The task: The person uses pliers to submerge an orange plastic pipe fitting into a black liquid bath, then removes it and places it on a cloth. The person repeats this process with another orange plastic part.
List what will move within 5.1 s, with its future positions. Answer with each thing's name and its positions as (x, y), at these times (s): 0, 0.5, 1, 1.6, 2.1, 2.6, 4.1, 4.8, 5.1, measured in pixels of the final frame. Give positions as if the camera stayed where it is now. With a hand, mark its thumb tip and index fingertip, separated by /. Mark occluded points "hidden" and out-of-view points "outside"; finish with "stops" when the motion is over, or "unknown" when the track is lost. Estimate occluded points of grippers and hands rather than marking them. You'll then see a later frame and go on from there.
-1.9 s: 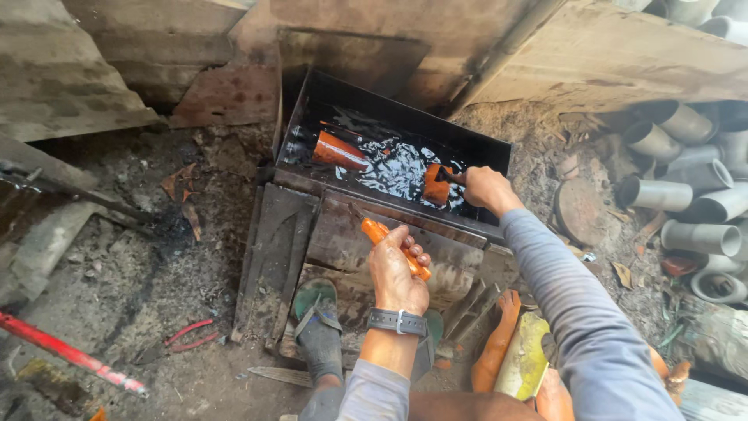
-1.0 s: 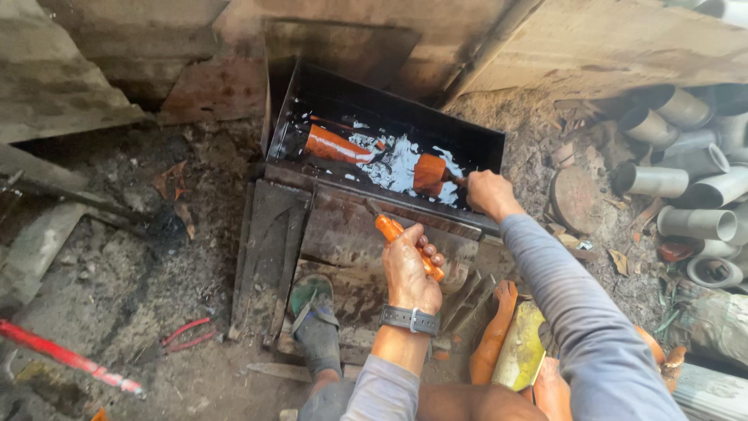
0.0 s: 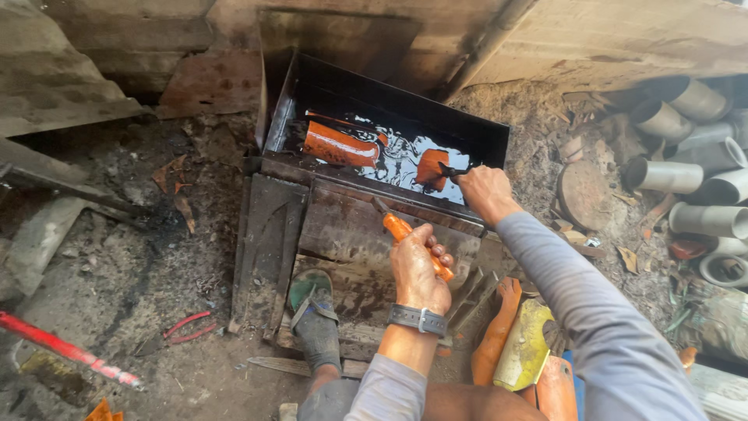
dark metal tongs: (456, 173) (434, 143) (403, 129) (418, 157) (433, 160) (431, 165) (451, 169) (450, 170) (466, 170)
right hand: (473, 186)/(466, 185) (447, 156)/(446, 151) (417, 134)/(415, 133) (433, 163)/(433, 165) (448, 166)/(451, 169) (446, 169)/(447, 171) (469, 186)/(481, 182) (467, 185)/(476, 180) (466, 187)/(472, 184)

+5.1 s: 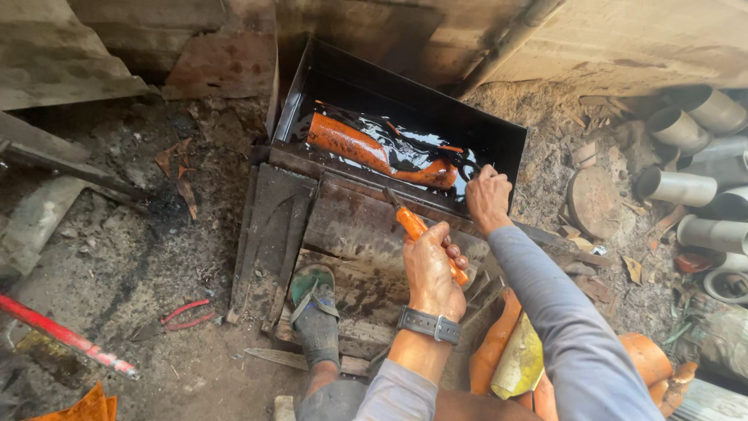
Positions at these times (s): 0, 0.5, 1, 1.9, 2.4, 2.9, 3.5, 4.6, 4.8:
orange split plastic pipe: (381, 154) (380, 142) (380, 145) (376, 141) (397, 143) (406, 149) (394, 159) (391, 151) (391, 149)
orange-handled pliers: (415, 226) (414, 226) (409, 223) (408, 223) (406, 227) (401, 228) (399, 226) (404, 227) (406, 229)
dark metal tongs: (483, 171) (487, 166) (428, 152) (420, 140) (437, 178) (444, 198) (453, 186) (462, 173) (458, 172)
left hand: (443, 225)/(433, 229) (443, 224)/(435, 229) (437, 222)/(431, 228) (438, 221)/(428, 224) (435, 221)/(429, 225) (426, 223)/(422, 229) (425, 221)/(419, 227) (429, 223)/(425, 228) (431, 224)/(426, 230)
right hand: (481, 188)/(487, 186) (504, 193)/(510, 189) (441, 167)/(429, 169) (424, 145)/(420, 147) (442, 203)/(434, 202) (461, 219)/(453, 222) (475, 202)/(475, 205) (477, 184)/(461, 171) (469, 183)/(465, 175)

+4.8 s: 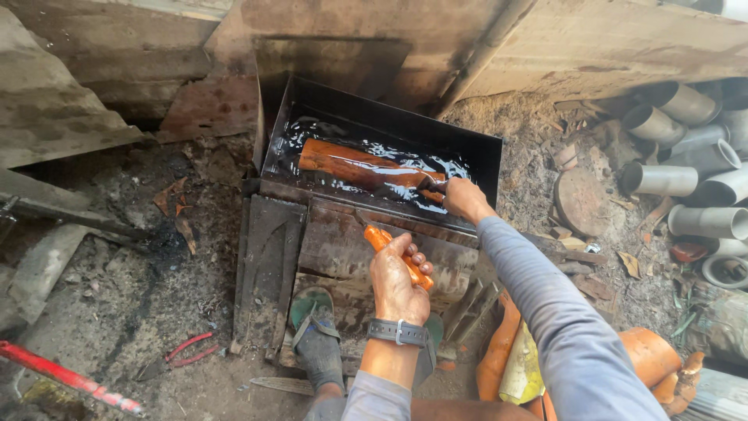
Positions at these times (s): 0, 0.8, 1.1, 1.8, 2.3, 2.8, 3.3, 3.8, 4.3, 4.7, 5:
orange-handled pliers: (382, 242) (392, 241) (395, 241) (396, 248) (395, 246) (393, 245) (400, 238) (389, 239) (385, 233) (389, 232) (391, 217)
dark metal tongs: (437, 187) (463, 187) (455, 189) (446, 186) (442, 185) (442, 189) (442, 184) (420, 213) (419, 210) (420, 204) (421, 187)
left hand: (405, 235)/(401, 242) (416, 235)/(411, 240) (420, 238)/(413, 242) (420, 245)/(413, 250) (420, 244)/(414, 249) (417, 242)/(411, 248) (423, 236)/(418, 241) (409, 229)/(409, 239) (407, 229)/(406, 235) (416, 226)/(412, 236) (419, 217)/(420, 223)
right hand: (447, 197)/(444, 189) (483, 199)/(464, 186) (473, 198)/(456, 186) (460, 198)/(457, 192) (450, 192)/(450, 188) (452, 196)/(450, 191) (461, 205)/(445, 178) (428, 247)/(428, 213) (424, 242)/(423, 210) (428, 235)/(425, 212) (433, 216)/(424, 197)

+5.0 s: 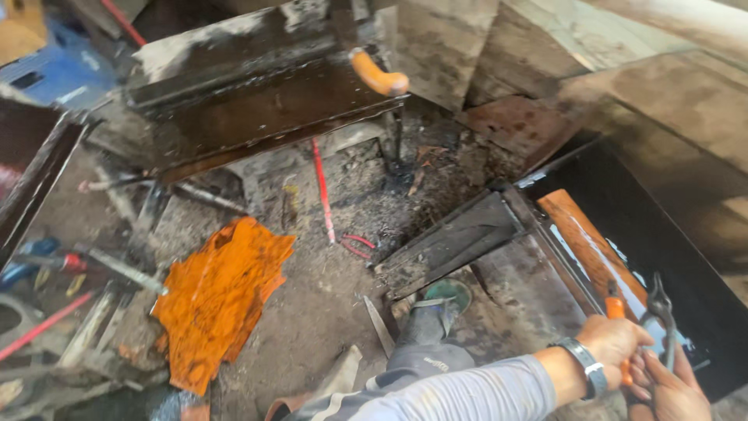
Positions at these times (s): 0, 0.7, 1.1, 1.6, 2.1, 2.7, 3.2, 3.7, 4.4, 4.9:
orange split plastic pipe: (594, 255) (594, 255) (594, 255) (616, 279) (606, 277) (603, 278) (595, 268) (594, 279) stops
orange-handled pliers: (616, 312) (603, 309) (600, 313) (581, 295) (577, 293) (595, 303) (606, 307) (604, 305) (611, 304) (615, 307)
dark metal tongs: (664, 320) (647, 312) (634, 262) (598, 240) (678, 301) (675, 330) (653, 288) (682, 314) (671, 316) (689, 329)
left hand: (647, 336)/(642, 342) (633, 336)/(625, 338) (632, 332)/(622, 332) (611, 309)/(602, 311) (603, 304)/(594, 305) (621, 316)/(613, 319) (632, 321)/(624, 324) (630, 319)/(622, 321) (636, 319)/(630, 322) (638, 322)/(632, 324)
right hand: (651, 352)/(657, 331) (633, 351)/(649, 328) (621, 280)/(642, 257) (604, 261)/(601, 249) (688, 326)/(676, 294) (656, 330)/(674, 333) (670, 299)/(667, 302) (693, 337)/(684, 318) (686, 331)/(680, 320) (726, 359)/(690, 336)

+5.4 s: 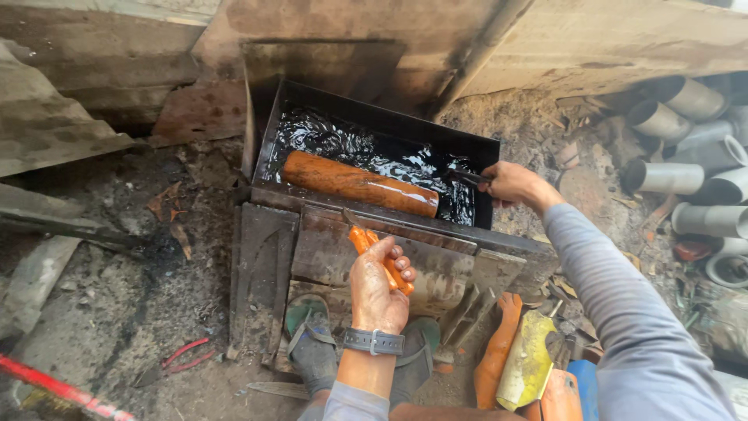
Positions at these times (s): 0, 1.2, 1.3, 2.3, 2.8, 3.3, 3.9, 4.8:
orange split plastic pipe: (360, 184) (363, 183) (359, 179) (364, 180) (350, 191) (349, 192) (351, 197) (340, 202)
orange-handled pliers: (366, 243) (366, 243) (369, 243) (401, 240) (401, 235) (386, 246) (363, 251) (335, 264)
dark metal tongs: (470, 178) (471, 205) (468, 204) (453, 200) (437, 227) (427, 240) (419, 258) (439, 243)
left hand: (388, 239)/(386, 244) (387, 239)/(386, 244) (389, 238)/(387, 244) (407, 243)/(423, 235) (410, 237)/(418, 225) (405, 255)/(398, 240) (380, 248)/(380, 246) (339, 261)/(351, 260)
right hand: (494, 188)/(483, 189) (494, 226)/(489, 220) (486, 231)/(483, 223) (508, 224)/(501, 212) (480, 254)/(474, 240) (468, 259)/(464, 247) (458, 276)/(451, 262) (475, 300)/(452, 276)

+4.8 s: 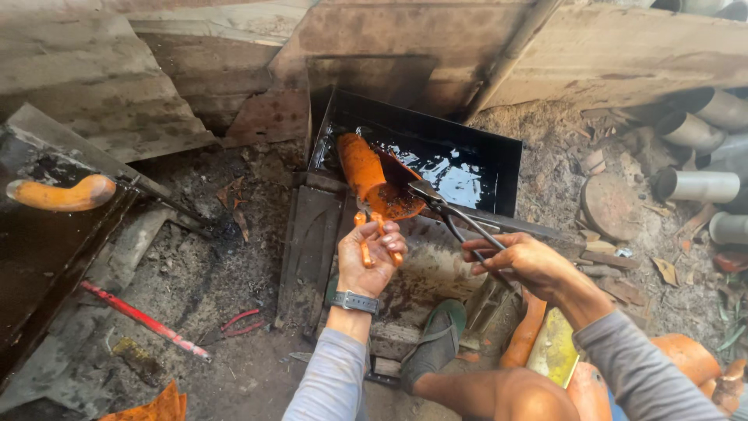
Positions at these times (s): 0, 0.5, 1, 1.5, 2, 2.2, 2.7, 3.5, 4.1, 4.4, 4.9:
orange split plastic pipe: (376, 179) (389, 184) (371, 185) (374, 187) (367, 194) (376, 180) (400, 174) (381, 176) (445, 146) (454, 195) (432, 197)
orange-handled pliers: (369, 227) (367, 227) (368, 234) (347, 235) (338, 244) (360, 220) (474, 193) (462, 190) (418, 160) (420, 226) (407, 259)
dark metal tongs: (456, 220) (444, 237) (402, 193) (390, 156) (418, 179) (450, 175) (566, 222) (598, 240) (546, 224) (538, 223) (519, 220)
left hand: (373, 224)/(382, 226) (366, 227)/(377, 225) (368, 230)/(379, 229) (344, 237)/(361, 233) (335, 246)/(348, 240) (363, 219)/(372, 220) (474, 187)/(478, 188) (458, 179)/(462, 184) (421, 141)/(422, 144) (420, 224)/(427, 225) (408, 269)/(422, 264)
right hand: (486, 267)/(467, 250) (458, 270)/(445, 255) (421, 201)/(428, 194) (409, 165)/(415, 168) (440, 183)/(436, 191) (470, 191)/(462, 194) (562, 239)/(552, 234) (590, 262)/(580, 256) (541, 243)/(532, 241) (535, 243)/(525, 240) (522, 244)/(515, 244)

